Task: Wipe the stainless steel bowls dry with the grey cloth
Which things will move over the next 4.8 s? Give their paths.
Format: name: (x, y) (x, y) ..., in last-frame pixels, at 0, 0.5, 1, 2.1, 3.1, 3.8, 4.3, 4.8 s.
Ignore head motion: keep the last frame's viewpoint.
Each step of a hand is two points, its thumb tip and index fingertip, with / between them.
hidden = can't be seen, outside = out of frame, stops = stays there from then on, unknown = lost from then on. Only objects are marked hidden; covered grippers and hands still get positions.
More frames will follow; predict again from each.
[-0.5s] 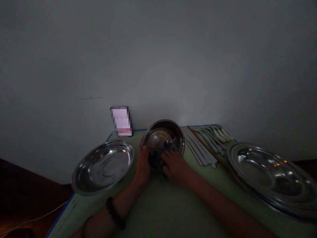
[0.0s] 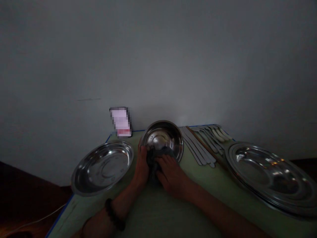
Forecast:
stainless steel bowl: (162, 145) (162, 145) (170, 142) (172, 143) (173, 142) (170, 142) (168, 142) (170, 142)
grey cloth: (158, 163) (163, 159) (182, 153) (173, 157) (179, 155) (179, 155) (178, 156) (174, 156)
right hand: (159, 172)/(153, 163) (161, 168)/(157, 160) (169, 166)/(166, 158) (164, 165)/(161, 154) (171, 165)/(167, 159) (170, 164)/(165, 158) (170, 165)/(165, 160) (166, 166)/(161, 156)

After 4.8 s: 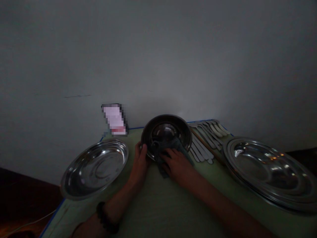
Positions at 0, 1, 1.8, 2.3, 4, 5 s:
right hand: (163, 164)/(158, 155) (167, 165)/(164, 159) (165, 163)/(162, 151) (165, 164)/(160, 154) (161, 168)/(155, 155) (160, 165)/(156, 152)

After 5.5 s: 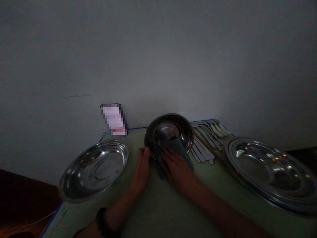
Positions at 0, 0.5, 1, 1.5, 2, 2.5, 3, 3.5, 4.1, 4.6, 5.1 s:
left hand: (148, 146)/(152, 150) (148, 146)/(151, 143) (145, 146)/(145, 139) (144, 144)/(140, 135) (153, 149)/(147, 142) (147, 147)/(150, 150) (143, 144)/(149, 141) (146, 145)/(150, 142) (145, 146)/(146, 143) (146, 147)/(150, 142) (145, 148)/(149, 149)

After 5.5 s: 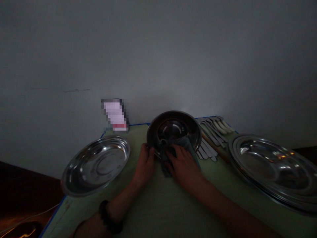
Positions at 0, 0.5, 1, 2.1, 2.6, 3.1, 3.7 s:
stainless steel bowl: (174, 136) (170, 139) (168, 139) (171, 137) (172, 137) (168, 139) (167, 139)
left hand: (155, 147)/(154, 146) (146, 140)/(149, 138) (144, 138)/(142, 132) (145, 142)/(150, 140) (148, 141)/(151, 138) (140, 138)/(147, 133) (140, 139)/(146, 138)
right hand: (167, 162)/(164, 149) (170, 164)/(164, 154) (170, 167)/(164, 157) (164, 164)/(161, 150) (168, 163)/(163, 152) (172, 167)/(163, 158) (169, 166)/(162, 157)

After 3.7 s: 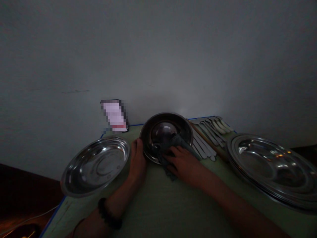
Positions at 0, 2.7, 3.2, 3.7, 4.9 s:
stainless steel bowl: (166, 139) (168, 138) (173, 136) (169, 138) (174, 135)
grey cloth: (176, 153) (167, 154) (173, 152) (177, 152) (171, 150)
left hand: (139, 139)/(145, 138) (149, 144)/(148, 143) (154, 144)/(147, 132) (144, 138)/(143, 131) (154, 145)/(155, 144)
right hand: (168, 165)/(161, 156) (160, 166)/(155, 152) (164, 163)/(162, 149) (171, 166)/(164, 156) (165, 161)/(161, 148)

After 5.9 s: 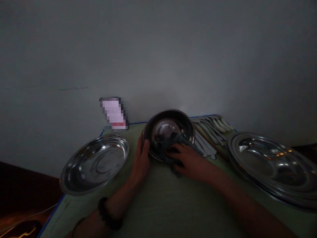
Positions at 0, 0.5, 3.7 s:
stainless steel bowl: (169, 136) (171, 134) (161, 140)
grey cloth: (178, 151) (171, 150) (151, 145)
left hand: (147, 138)/(148, 131) (154, 143)/(153, 139) (134, 138)/(148, 137)
right hand: (174, 165)/(164, 153) (167, 162)/(159, 150) (146, 159)/(138, 146)

